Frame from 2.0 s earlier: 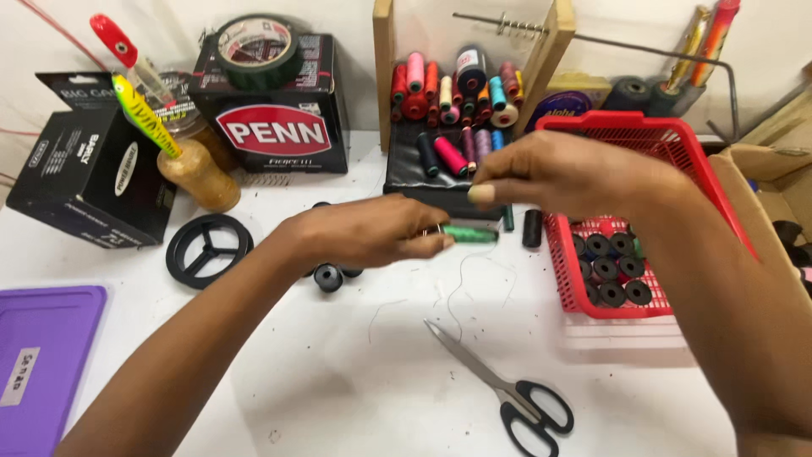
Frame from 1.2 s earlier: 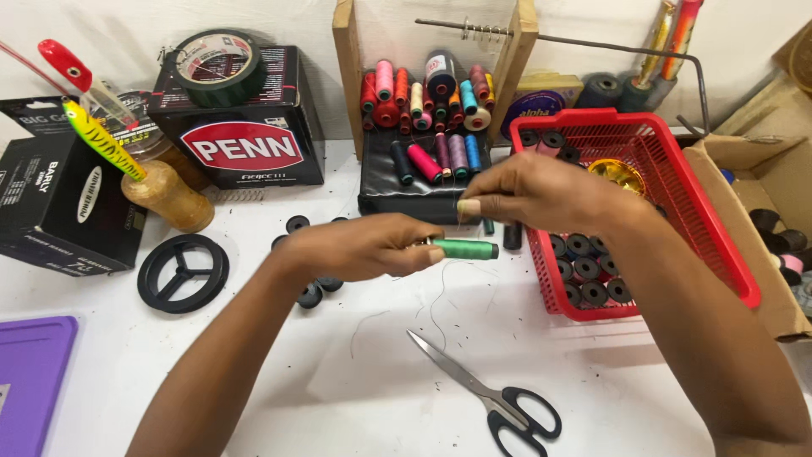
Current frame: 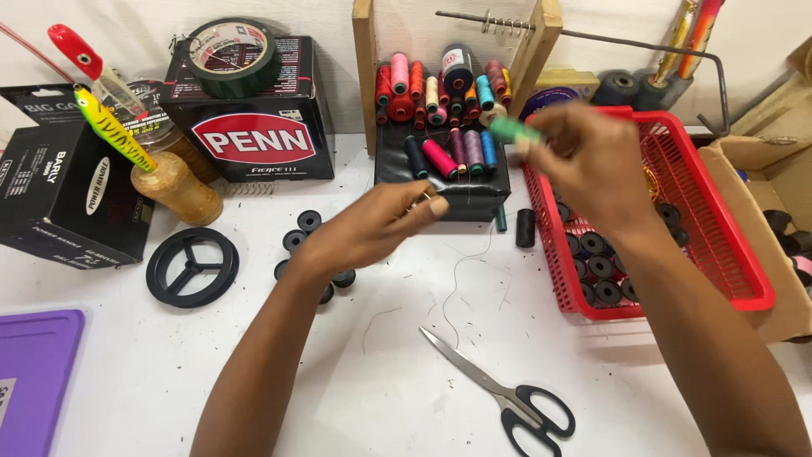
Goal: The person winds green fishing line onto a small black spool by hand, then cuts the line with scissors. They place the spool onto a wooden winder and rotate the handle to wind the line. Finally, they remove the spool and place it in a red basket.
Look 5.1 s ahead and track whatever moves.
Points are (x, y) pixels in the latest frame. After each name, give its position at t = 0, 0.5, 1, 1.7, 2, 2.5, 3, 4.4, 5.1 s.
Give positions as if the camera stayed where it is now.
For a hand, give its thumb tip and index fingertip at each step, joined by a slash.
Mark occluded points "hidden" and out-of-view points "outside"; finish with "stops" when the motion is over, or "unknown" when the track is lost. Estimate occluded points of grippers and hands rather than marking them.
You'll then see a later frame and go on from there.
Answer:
green thread spool: (513, 131) (467, 75) stops
light blue thread spool: (485, 91) (485, 91) (485, 91) (482, 93) (482, 90) (479, 99) (482, 93) (487, 105) (437, 172)
metal coil spring: (420, 201) (390, 203) (390, 203) (394, 208) (396, 209) (404, 211) (405, 214) (400, 166) (385, 186)
left hand: (445, 203)/(426, 227) (419, 202)/(380, 222) (418, 205)/(372, 222) (422, 211)/(381, 228) (425, 211)/(383, 227) (431, 215)/(388, 230) (430, 219)/(389, 231) (420, 159)/(440, 158) (411, 166)/(407, 190)
right hand: (525, 152)/(527, 136) (466, 84)/(485, 76) (475, 109)/(491, 63) (488, 107)/(488, 64) (492, 102)/(495, 81) (486, 107)/(483, 89) (488, 107)/(474, 87) (522, 112)/(513, 91) (482, 172)/(469, 153)

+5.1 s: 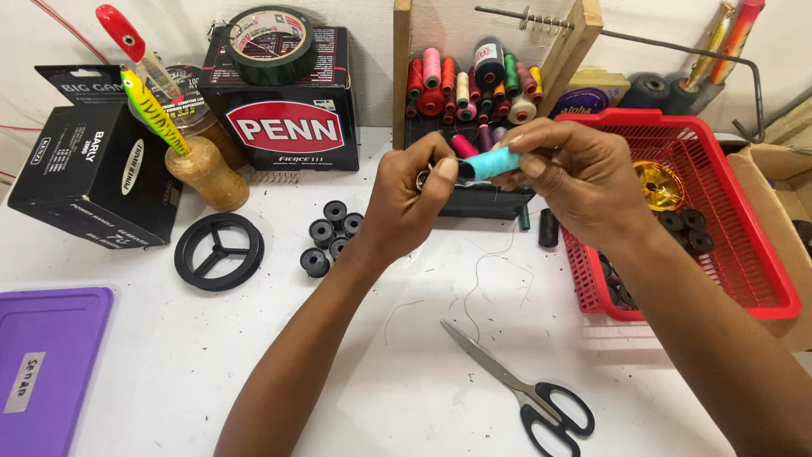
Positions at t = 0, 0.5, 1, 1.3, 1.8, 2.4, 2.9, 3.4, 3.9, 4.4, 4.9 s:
light blue thread spool: (491, 164) (490, 170) (502, 166) (505, 180) (526, 184) (505, 145) (515, 160) (544, 164) (494, 153) (474, 80) (442, 26)
metal coil spring: (425, 178) (429, 185) (435, 191) (437, 183) (460, 198) (437, 172) (440, 186) (442, 181) (425, 161) hidden hidden
left hand: (453, 159)/(445, 183) (457, 184)/(443, 193) (466, 184)/(454, 199) (468, 180)/(456, 199) (493, 197)/(475, 214) (467, 161)/(458, 184) (473, 177)/(461, 196) (472, 172)/(460, 188) (464, 145)/(443, 177) (449, 85)/(444, 115) (426, 22)/(426, 60)
right hand: (522, 169)/(510, 149) (524, 169)/(515, 152) (525, 194)/(520, 145) (491, 209)/(503, 160) (496, 192)/(502, 184) (591, 197)/(585, 188) (572, 143)/(521, 148) (547, 137)/(563, 145) (483, 183)/(497, 142) (534, 117)/(536, 54) (763, 29)/(774, 37)

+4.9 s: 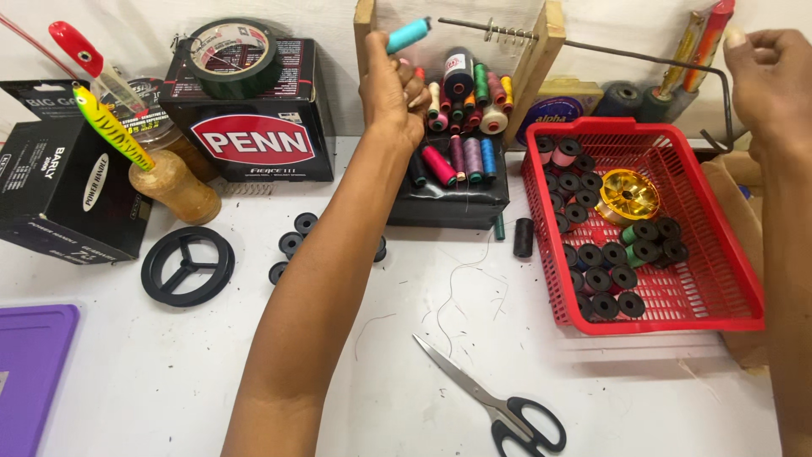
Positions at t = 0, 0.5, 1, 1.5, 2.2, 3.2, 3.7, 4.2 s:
light blue thread spool: (407, 36) (424, 28) (460, 24) (459, 27) (454, 30) stops
left hand: (388, 32)/(390, 71) (406, 22)/(401, 60) (446, 13)/(426, 47) (446, 17)/(420, 55) (403, 31)/(409, 52) (416, 4)/(433, 28) (451, 12)/(444, 38) (432, 51)/(439, 32)
right hand: (731, 34)/(743, 42) (710, 66)/(702, 66) (715, 66)/(697, 68) (697, 60)/(686, 64) (699, 62)/(682, 63) (707, 59)/(699, 73) (714, 57)/(706, 70) (705, 62)/(690, 80)

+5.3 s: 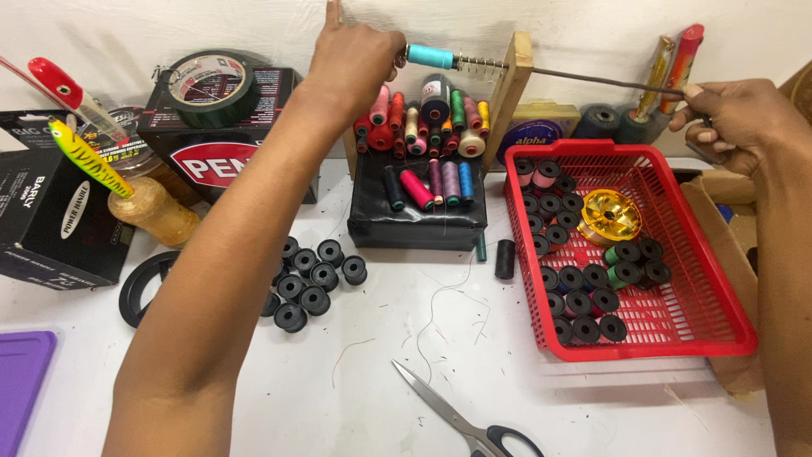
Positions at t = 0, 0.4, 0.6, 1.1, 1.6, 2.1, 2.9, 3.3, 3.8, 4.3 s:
bent metal crank rod: (596, 80) (598, 79) (597, 74) (599, 73) (591, 76) (582, 73) (572, 69) stops
left hand: (387, 61)/(391, 62) (390, 68)/(392, 62) (391, 60)/(393, 53) (392, 79)/(396, 60) (390, 77)/(402, 59) (403, 74)/(410, 58) (398, 82)/(405, 63) stops
right hand: (690, 87)/(677, 122) (697, 81)/(688, 101) (697, 81)/(688, 96) (694, 72)/(677, 79) (670, 78)/(650, 92) (641, 73)/(620, 90) (627, 71)/(608, 69) (633, 67)/(616, 66) (624, 114)/(635, 78) outside/(619, 37)

